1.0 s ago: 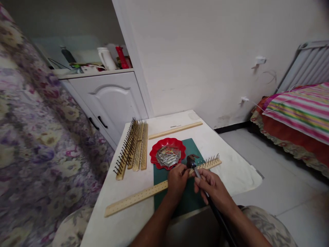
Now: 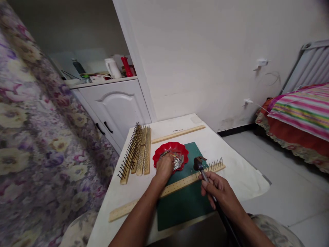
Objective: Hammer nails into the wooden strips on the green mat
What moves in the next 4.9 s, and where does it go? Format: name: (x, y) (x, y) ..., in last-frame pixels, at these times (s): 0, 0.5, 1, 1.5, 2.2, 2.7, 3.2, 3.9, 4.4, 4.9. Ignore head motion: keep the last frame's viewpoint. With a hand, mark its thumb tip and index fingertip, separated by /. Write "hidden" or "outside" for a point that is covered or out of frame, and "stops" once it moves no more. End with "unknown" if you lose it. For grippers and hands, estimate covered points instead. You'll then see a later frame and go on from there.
steel nail: hidden hidden (193, 181) (196, 182) (191, 175) stops
left hand: (173, 163)/(173, 164) (173, 163)/(174, 165) (189, 184)/(192, 187) (195, 184)/(195, 184) (191, 178)/(194, 179) (192, 176)/(194, 178) (192, 177)/(194, 181) (191, 178)/(192, 183) (192, 177)/(194, 182) (191, 178)/(191, 183)
right hand: (202, 179)/(201, 180) (201, 180)/(201, 181) (198, 176)/(200, 173) (199, 181)/(200, 176) (207, 177)/(207, 176) (205, 179)/(206, 178) (202, 185)/(200, 186) (201, 186)/(200, 188) (203, 184)/(202, 184) (200, 185)/(199, 187)

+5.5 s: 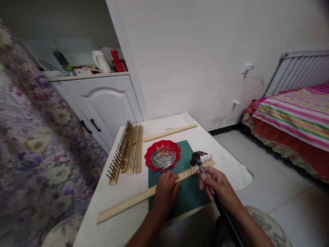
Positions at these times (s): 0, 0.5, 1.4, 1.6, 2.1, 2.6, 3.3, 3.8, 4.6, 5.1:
claw hammer with black handle: (209, 186) (206, 185) (204, 184) (203, 185) (200, 185) (202, 186) (204, 184) (209, 183) (205, 186) (200, 190)
steel nail: hidden hidden hidden hidden (167, 164) (189, 180) (190, 179) (182, 171) (185, 170) (184, 173)
left hand: (177, 184)/(180, 179) (174, 188)/(180, 181) (163, 164)/(164, 165) (162, 165)/(164, 165) (169, 165)/(169, 166) (189, 184)/(187, 183) (187, 182)/(186, 180) (182, 171)/(183, 173) (185, 171)/(186, 172) (183, 173)/(186, 176)
right hand: (201, 173)/(199, 174) (200, 174)/(197, 175) (196, 174)/(194, 176) (196, 174)/(193, 175) (191, 177)/(191, 175) (191, 176)/(193, 171) (194, 175)/(195, 169) (200, 171)/(200, 169) (197, 173)/(195, 176) (191, 177)/(188, 181)

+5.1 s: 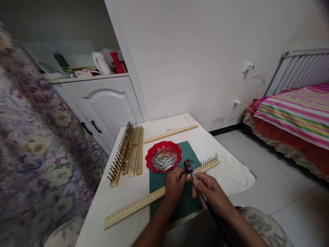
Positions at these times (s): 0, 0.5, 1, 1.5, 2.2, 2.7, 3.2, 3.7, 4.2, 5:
claw hammer with black handle: (203, 192) (207, 189) (205, 188) (205, 188) (203, 188) (200, 188) (204, 188) (204, 189) (211, 186) (207, 192)
steel nail: hidden hidden hidden hidden (165, 159) (173, 169) (188, 180) (190, 182) (187, 175) (188, 175)
left hand: (185, 175)/(187, 177) (186, 174)/(188, 175) (183, 178)/(185, 177) (164, 167)/(165, 167) (167, 162)/(168, 163) (169, 165)/(167, 164) (184, 177)/(182, 178) (187, 185)/(190, 187) (187, 176)/(188, 177) (187, 176)/(189, 179)
right hand: (193, 179)/(190, 183) (199, 175)/(196, 178) (199, 176)/(197, 178) (197, 177)/(196, 180) (195, 178)/(194, 179) (191, 180)/(192, 177) (193, 177)/(194, 174) (195, 179)/(197, 180) (203, 174)/(203, 175) (198, 183)/(196, 183)

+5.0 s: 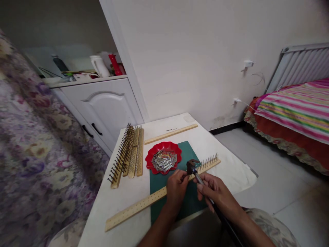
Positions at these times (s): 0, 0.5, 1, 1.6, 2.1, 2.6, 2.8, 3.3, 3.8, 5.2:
claw hammer with black handle: (207, 192) (204, 194) (208, 189) (206, 188) (204, 189) (205, 188) (205, 188) (206, 188) (207, 188) (198, 194)
steel nail: hidden hidden hidden hidden hidden (191, 184) (191, 184) (192, 182) (183, 174) (183, 176)
left hand: (187, 176)/(189, 179) (186, 177)/(188, 181) (185, 180)/(187, 181) (165, 168)/(166, 169) (165, 166)/(166, 167) (186, 186)/(190, 190) (187, 186)/(190, 187) (187, 182)/(189, 183) (183, 174)/(185, 176) (181, 177)/(184, 180)
right hand: (197, 183)/(196, 183) (195, 186)/(195, 188) (199, 180)/(198, 180) (197, 181)/(197, 182) (196, 182)/(195, 182) (194, 177)/(196, 177) (195, 179)/(196, 176) (194, 181)/(196, 177) (197, 178)/(198, 176) (188, 186)/(188, 187)

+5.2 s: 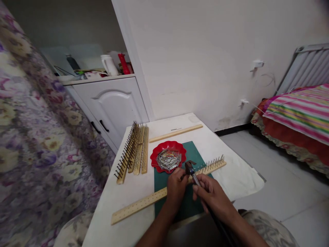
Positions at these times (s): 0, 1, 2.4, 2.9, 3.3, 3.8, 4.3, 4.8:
claw hammer with black handle: (204, 194) (214, 187) (209, 187) (209, 189) (211, 188) (214, 188) (213, 190) (208, 193)
steel nail: hidden hidden (188, 176) (194, 183) (189, 177) (190, 174) stops
left hand: (186, 177)/(188, 180) (181, 187)/(184, 181) (186, 178)/(187, 180) (195, 184)/(192, 183) (188, 177)/(189, 177) stops
right hand: (193, 186)/(193, 187) (205, 176)/(205, 177) (198, 181)/(199, 179) (200, 181)/(201, 179) (203, 177)/(202, 178) (205, 177)/(205, 178) (204, 180)/(203, 180) (199, 186)/(197, 186)

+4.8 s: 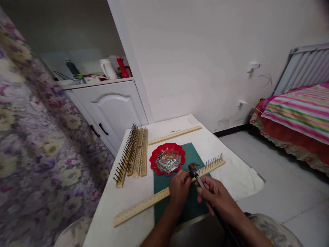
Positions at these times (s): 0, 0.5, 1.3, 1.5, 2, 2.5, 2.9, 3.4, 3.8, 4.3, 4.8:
claw hammer with black handle: (207, 195) (209, 193) (211, 192) (211, 191) (209, 190) (210, 189) (211, 190) (213, 188) (214, 188) (213, 188) (208, 192)
steel nail: hidden hidden hidden hidden hidden (186, 178) (196, 185) (200, 184) (181, 175) (186, 175) (188, 175)
left hand: (189, 178)/(191, 181) (189, 177)/(191, 181) (167, 168)/(168, 168) (169, 167)/(169, 168) (169, 165)/(170, 166) (186, 179)/(187, 180) (193, 187)/(196, 190) (197, 185)/(197, 184) (179, 175)/(182, 177) (185, 175)/(187, 177) (187, 176)/(188, 178)
right hand: (198, 188)/(197, 188) (199, 187)/(197, 185) (201, 183)/(201, 184) (201, 184)/(201, 185) (200, 183)/(200, 183) (198, 181)/(200, 177) (200, 181)/(202, 177) (201, 182)/(202, 176) (202, 179)/(204, 174) (201, 180)/(203, 176) (198, 184)/(197, 183)

